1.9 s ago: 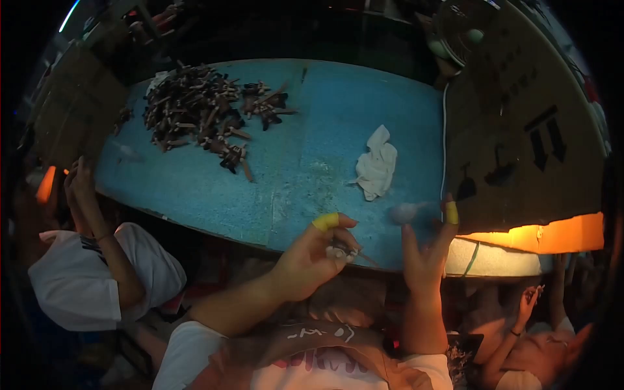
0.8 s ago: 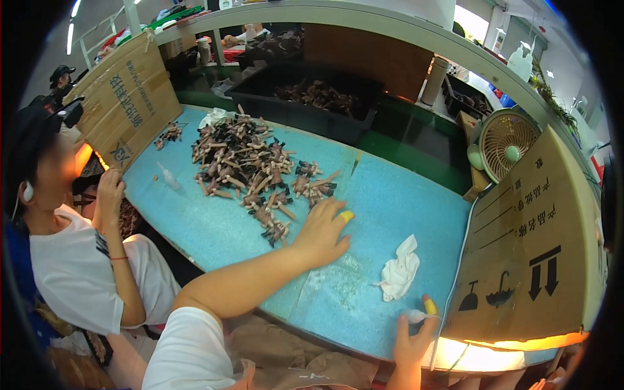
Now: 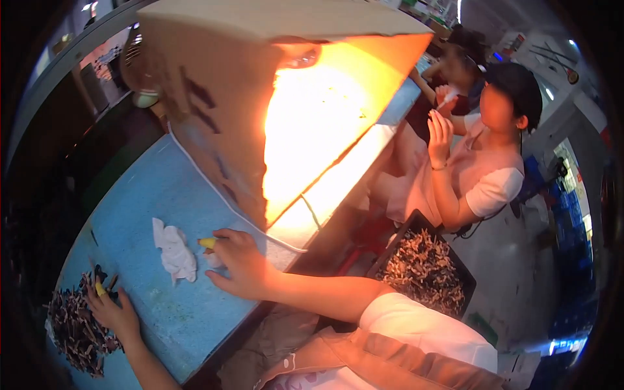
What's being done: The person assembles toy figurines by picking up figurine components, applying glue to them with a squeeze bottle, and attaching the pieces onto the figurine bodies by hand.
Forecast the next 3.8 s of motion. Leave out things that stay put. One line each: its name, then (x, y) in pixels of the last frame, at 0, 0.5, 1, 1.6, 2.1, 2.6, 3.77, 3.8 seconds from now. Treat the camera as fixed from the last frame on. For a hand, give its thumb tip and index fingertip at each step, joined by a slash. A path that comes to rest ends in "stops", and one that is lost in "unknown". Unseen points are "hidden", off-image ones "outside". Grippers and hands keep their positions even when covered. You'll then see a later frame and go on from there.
left hand: (111, 291)/(96, 280) (106, 286)/(97, 281) (111, 288)/(100, 280) (120, 289)/(105, 278) (122, 287)/(110, 277) (120, 287)/(112, 275) (268, 310)/(263, 285) (271, 311)/(264, 286)
right hand: (214, 272)/(206, 242) (207, 273)/(205, 246) (210, 271)/(207, 245) (216, 269)/(207, 244) (214, 270)/(208, 245) (215, 269)/(207, 243) (304, 274)/(300, 243) (304, 275)/(299, 245)

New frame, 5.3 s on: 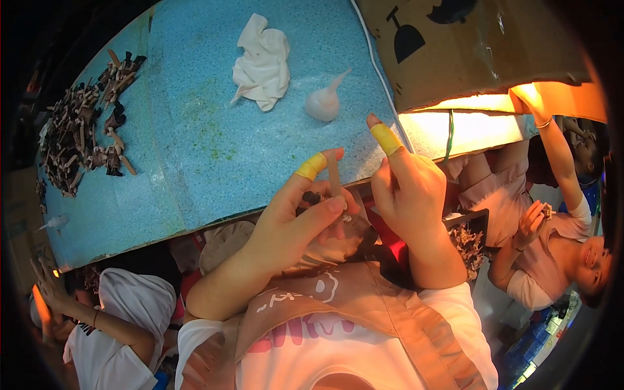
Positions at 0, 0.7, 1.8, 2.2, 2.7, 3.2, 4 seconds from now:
translucent glue squeeze bottle: (324, 102) (324, 102) (324, 102) (324, 102) (324, 102) (339, 108) (358, 178)
brown toy figurine with sword: (329, 198) (329, 200) (275, 217) (285, 219) (262, 210) (269, 193) (321, 199)
left hand: (339, 201)/(337, 155) (336, 202)/(333, 157) (279, 221)/(280, 172) (285, 213)/(287, 171) (257, 210)/(255, 161) (274, 210)/(268, 156) (338, 231)/(328, 177)

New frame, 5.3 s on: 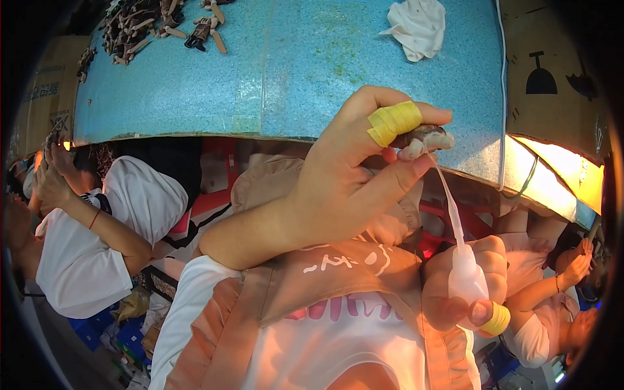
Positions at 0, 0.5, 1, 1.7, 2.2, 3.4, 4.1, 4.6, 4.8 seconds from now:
translucent glue squeeze bottle: (466, 276) (469, 274) (480, 270) (472, 271) (517, 171) (470, 74) stops
brown toy figurine with sword: (422, 139) (424, 137) (419, 137) (416, 134) (406, 127) (394, 137) (434, 178) (437, 179) (442, 182)
small beige figurine hair piece: hidden hidden hidden hidden hidden hidden (477, 176) (464, 191) (457, 197)
left hand: (418, 163)/(441, 118) (419, 162)/(439, 114) (418, 160)/(433, 113) (415, 157)/(422, 105) (415, 152)/(412, 95) (394, 153)/(401, 116) (428, 200)/(442, 162) (423, 196)/(446, 160) (424, 195)/(450, 158)
right hand: (451, 302)/(473, 305) (452, 295)/(472, 301) (466, 300)/(485, 302) (460, 294)/(470, 295) (501, 176)/(504, 148) (558, 120)/(554, 113) (479, 187)/(490, 157) (450, 196)/(474, 188) (442, 199)/(463, 196)

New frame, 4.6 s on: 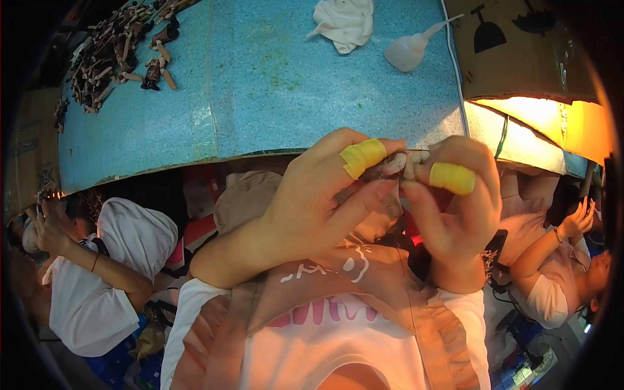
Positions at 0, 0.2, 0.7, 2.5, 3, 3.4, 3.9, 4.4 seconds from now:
translucent glue squeeze bottle: (408, 51) (408, 51) (408, 51) (408, 51) (408, 51) (408, 51) (408, 51) (412, 64)
brown toy figurine with sword: (392, 166) (397, 168) (388, 183) (404, 196) (385, 195) (380, 192) (290, 98) hidden
small beige figurine hair piece: (421, 172) (416, 180) hidden (408, 168) (376, 194) (369, 194) (284, 96) hidden
left hand: (382, 186)/(396, 144) (381, 185)/(399, 142) (380, 203)/(400, 162) (400, 242)/(397, 145) (383, 222)/(378, 110) (381, 215)/(384, 111) (294, 107)/(288, 43) outside
right hand: (409, 180)/(431, 166) (402, 185)/(420, 177) (406, 194)/(415, 175) (390, 247)/(418, 157) (389, 202)/(403, 170) (385, 201)/(398, 172) (412, 87)/(441, 50) (407, 78)/(419, 54)

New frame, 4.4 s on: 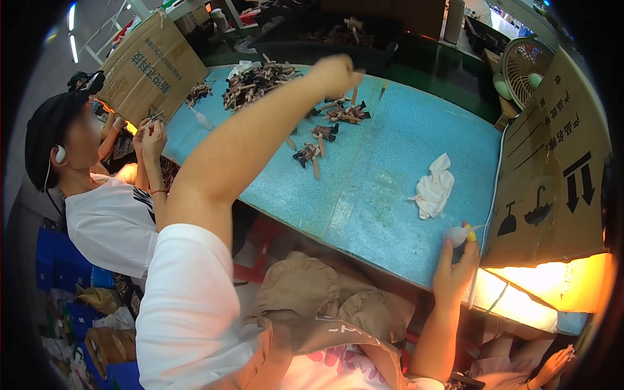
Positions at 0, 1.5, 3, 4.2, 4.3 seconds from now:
translucent glue squeeze bottle: (457, 235) (426, 340) (433, 339) (458, 240) (458, 240)
brown toy figurine with sword: hidden (412, 266) (411, 269) (391, 239) (394, 242)
left hand: (364, 79)/(347, 76) (410, 281)/(418, 258) (408, 283)/(418, 259) (389, 249)/(398, 224) (392, 251)/(400, 226)
right hand: (451, 243)/(465, 228) (423, 363)/(433, 363) (426, 361)/(442, 355) (549, 243)/(555, 238) (554, 237)/(560, 232)

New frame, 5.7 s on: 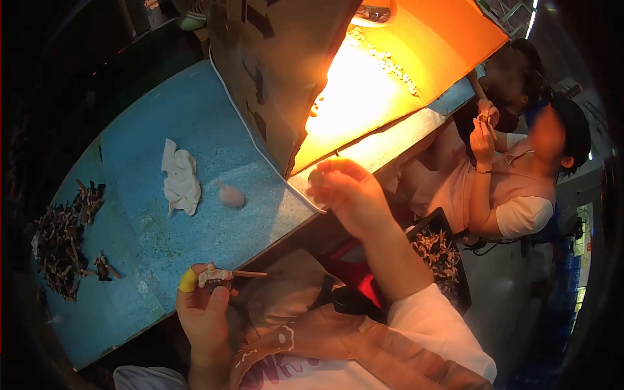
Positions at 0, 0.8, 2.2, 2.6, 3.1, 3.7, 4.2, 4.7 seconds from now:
brown toy figurine with sword: (216, 279) (263, 281) (255, 290) (254, 287) (255, 279) (256, 281) (256, 282) (256, 289)
small beige figurine hair piece: (317, 179) (290, 254) hidden hidden (248, 263) (249, 266) (254, 277) (252, 290)
left hand: (223, 288)/(206, 262) (269, 298)/(250, 268) (257, 304)/(246, 276) (255, 300)/(245, 271) (261, 304)/(243, 251) (261, 320)/(248, 253) (257, 304)/(231, 243) (256, 300)/(244, 251)
right hand: (331, 174)/(319, 166) (300, 267)/(288, 242) (273, 292)/(265, 279) (272, 286)/(265, 274) (270, 304)/(254, 251) (273, 315)/(258, 253) (272, 285)/(256, 264) (275, 284)/(254, 273)

